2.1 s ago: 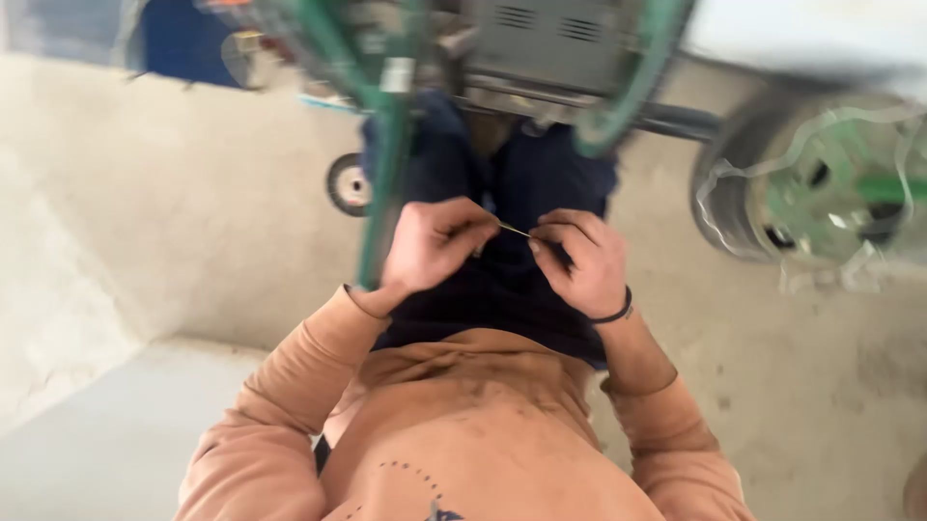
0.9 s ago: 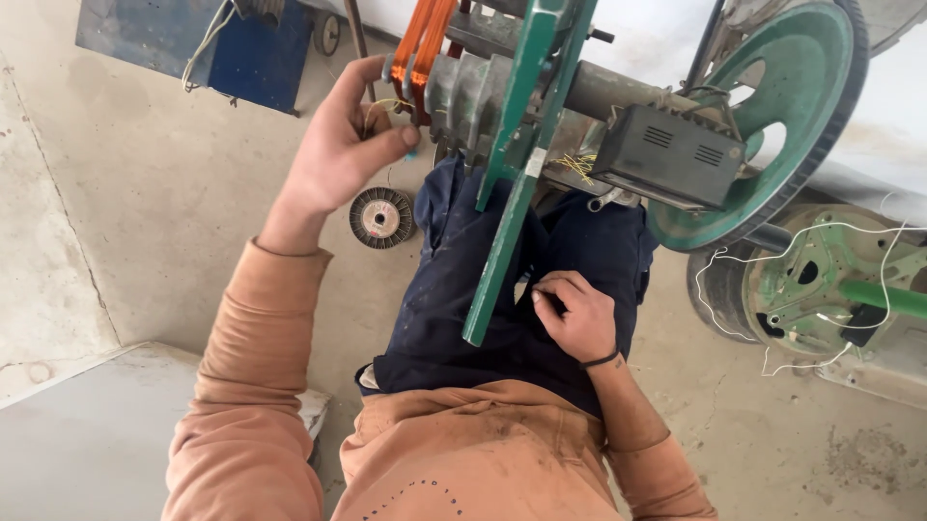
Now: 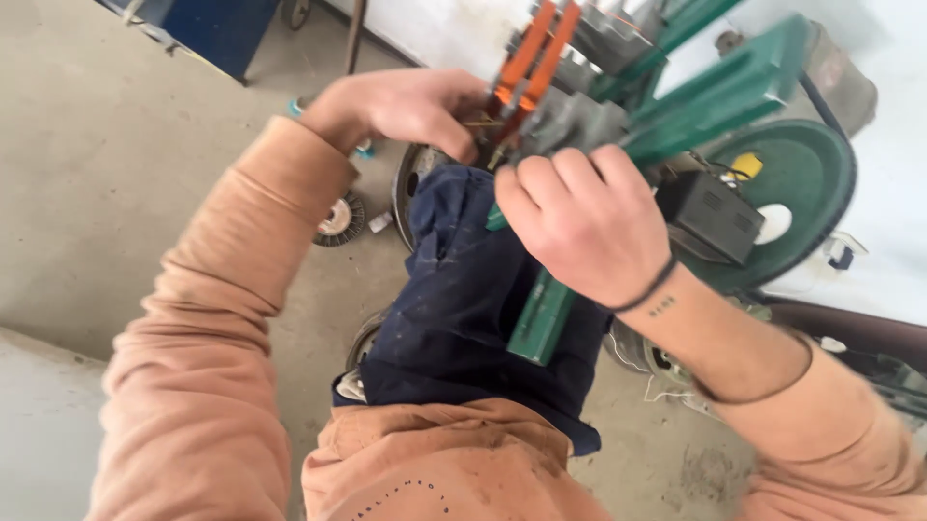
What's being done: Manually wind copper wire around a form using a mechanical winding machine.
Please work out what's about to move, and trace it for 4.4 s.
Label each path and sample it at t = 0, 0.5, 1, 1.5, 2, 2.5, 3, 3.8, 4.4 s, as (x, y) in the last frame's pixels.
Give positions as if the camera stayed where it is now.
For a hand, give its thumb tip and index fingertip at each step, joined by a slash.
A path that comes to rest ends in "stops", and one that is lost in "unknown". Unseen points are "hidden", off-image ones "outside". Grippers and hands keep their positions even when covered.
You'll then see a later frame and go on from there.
yellow tie string: (490, 133) (477, 105) (478, 113) (494, 128) (484, 119) (463, 126) (477, 120) (474, 130) (483, 124)
green winding form with copper coils: (623, 94) (579, 22) stops
left hand: (465, 163)/(509, 143) (452, 131)/(455, 76) (466, 176)/(460, 161) (481, 168)/(491, 149) (470, 166)/(482, 153) (470, 159)/(479, 144) (467, 160)/(478, 150) (464, 154)/(466, 144) (476, 162)/(478, 156)
right hand: (520, 197)/(511, 177) (505, 142)/(506, 136) (513, 156)/(510, 154) (480, 173)/(478, 152) (511, 149)/(511, 141) (490, 120)/(495, 104) (496, 136)/(507, 127) (485, 129)/(498, 116) (499, 134)/(511, 129)

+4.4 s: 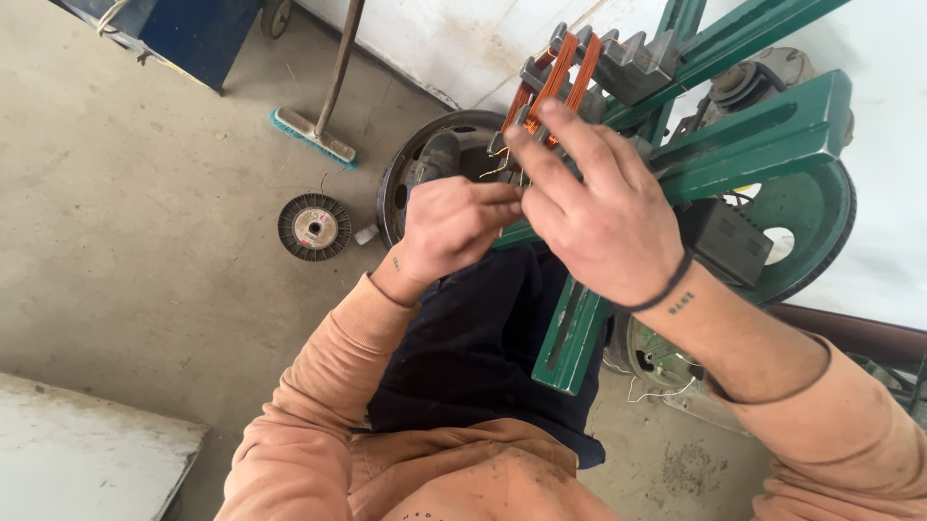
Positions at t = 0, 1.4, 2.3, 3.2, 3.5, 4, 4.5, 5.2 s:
yellow tie string: (520, 181) (546, 186) (519, 179) (522, 178) (532, 166) (504, 164) (446, 180) (480, 183)
green winding form with copper coils: (652, 116) (652, 116) (652, 116) (652, 116) (652, 116) (634, 162) (515, 149) (558, 151)
red-handled cutting pliers: hidden hidden hidden hidden hidden hidden (647, 211) (791, 282)
left hand: (508, 213)/(513, 210) (535, 194)/(519, 164) (506, 200)/(494, 190) (508, 203)/(510, 197) (499, 187)/(505, 180) (498, 171)/(472, 106) (445, 196)/(447, 183) (464, 198)/(471, 209)
right hand: (537, 194)/(549, 190) (559, 215)/(581, 223) (533, 189)/(551, 196) (542, 187)/(549, 190) (594, 156)/(597, 151) (598, 351)/(607, 339) (634, 266)/(639, 258) (742, 274)/(764, 267)

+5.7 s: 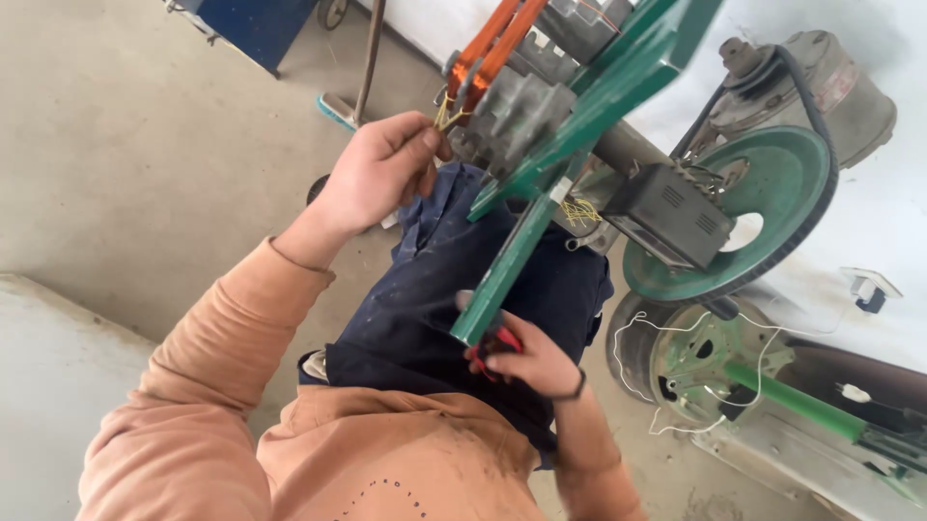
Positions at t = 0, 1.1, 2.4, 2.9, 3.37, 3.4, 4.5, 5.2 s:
yellow tie string: (450, 116) (450, 123) (437, 118) stops
red-handled cutting pliers: (490, 333) (444, 179) (437, 164) (441, 160) stops
left hand: (434, 131)/(444, 158) (423, 128)/(436, 151) (397, 112)/(415, 141) (397, 120)/(414, 145) (396, 120)/(413, 147) (396, 120)/(413, 147) (398, 122)/(416, 152) (391, 118)/(411, 145)
right hand: (489, 366)/(469, 311) (427, 213)/(423, 191) (423, 216)/(416, 169) (419, 210)/(418, 174) (419, 206)/(416, 165) (419, 206)/(416, 164) (413, 202)/(411, 164) (412, 193)/(409, 173)

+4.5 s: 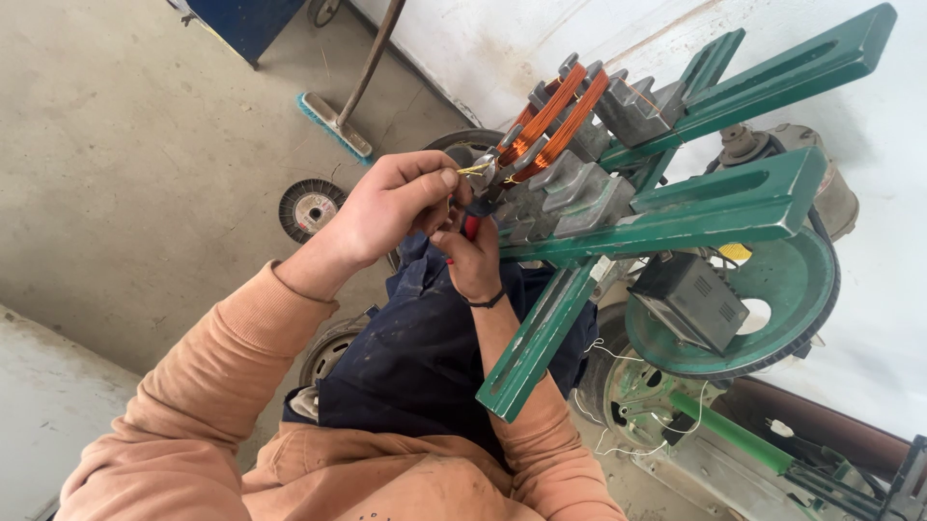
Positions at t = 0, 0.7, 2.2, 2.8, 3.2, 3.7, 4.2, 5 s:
yellow tie string: (474, 171) (471, 167) (452, 130) (452, 130) hidden hidden hidden hidden
green winding form with copper coils: (637, 174) (637, 174) (637, 174) (637, 174) (585, 226) (604, 175) (618, 192) (626, 174)
red-handled cutting pliers: (477, 205) (475, 199) (542, 403) (538, 396) (524, 394) (529, 394) (539, 401) (535, 401)
left hand: (451, 173)/(462, 202) (446, 170)/(460, 197) (562, 294)/(561, 285) (532, 252)/(542, 256) (521, 358)/(529, 263) (448, 150)/(463, 130) (531, 177)/(515, 101) (506, 186)/(513, 104)
right hand: (435, 238)/(440, 201) (435, 228)/(436, 210) (536, 429)/(545, 390) (532, 408)/(548, 378) stops

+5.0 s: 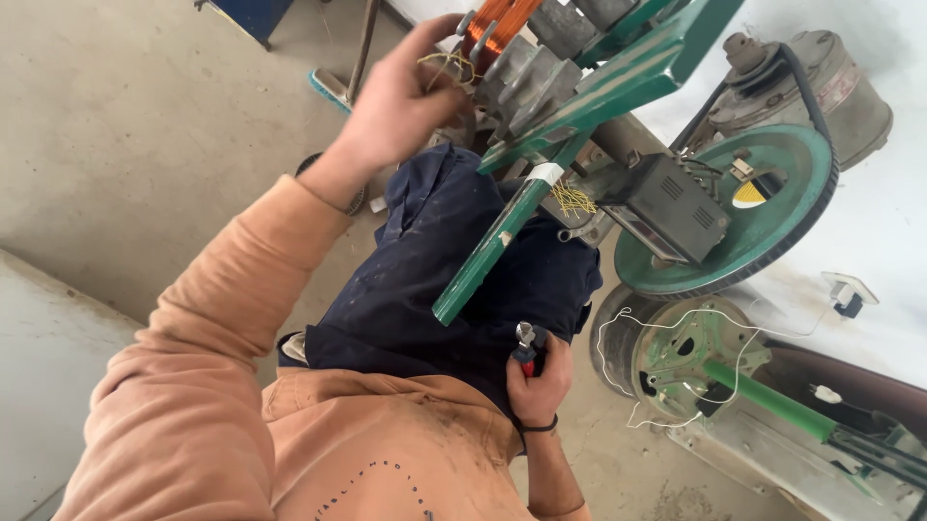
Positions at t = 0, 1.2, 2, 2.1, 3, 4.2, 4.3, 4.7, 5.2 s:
green winding form with copper coils: (579, 80) (571, 83) (585, 73) (591, 69) (588, 45) stops
red-handled cutting pliers: (527, 350) (525, 352) (467, 241) (461, 203) (460, 145) (455, 126) (456, 127) (456, 124) (507, 294)
left hand: (454, 105)/(451, 17) (397, 133)/(392, 92) (451, 83)/(436, 89) (453, 79)/(448, 95) (436, 76)/(447, 100) (415, 66)/(433, 89) (414, 66)/(434, 89) (414, 67)/(434, 83) (488, 223)/(490, 213)
right hand: (520, 353)/(542, 330) (517, 355)/(538, 331) (460, 270)/(459, 239) (450, 232)/(448, 198) (436, 169)/(443, 144) (431, 158)/(436, 114) (432, 157)/(434, 115) (432, 150)/(433, 107) (505, 335)/(483, 287)

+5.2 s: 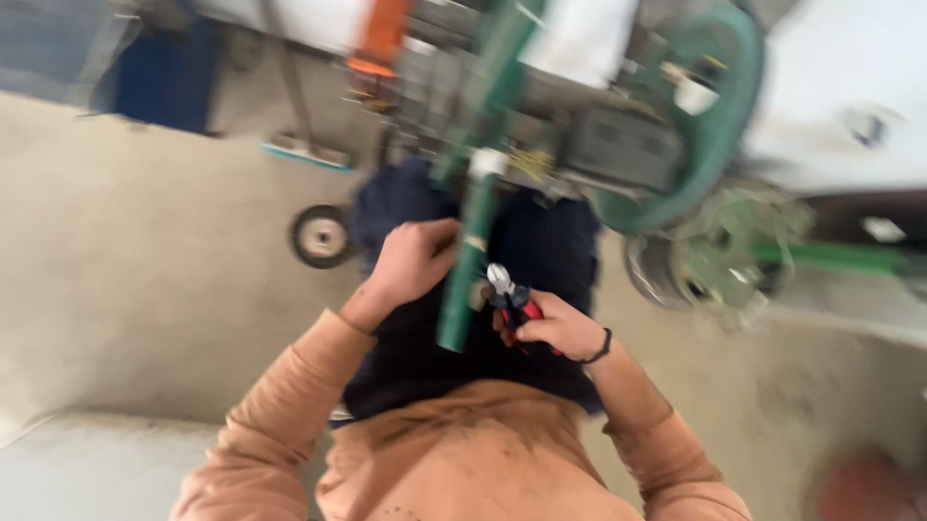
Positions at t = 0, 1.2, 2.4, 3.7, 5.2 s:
green winding form with copper coils: (478, 87) (496, 101) (471, 114) (492, 70) (430, 26)
loose copper wire end: hidden hidden (407, 311) (529, 273) (455, 92)
left hand: (467, 240)/(467, 229) (442, 207)/(435, 179) (405, 257)/(417, 249) (460, 250)/(496, 242) (358, 60)/(353, 22)
right hand: (522, 339)/(487, 298) (679, 185)/(699, 171) (414, 359)/(421, 352) (573, 292)/(554, 281) (530, 105)/(526, 109)

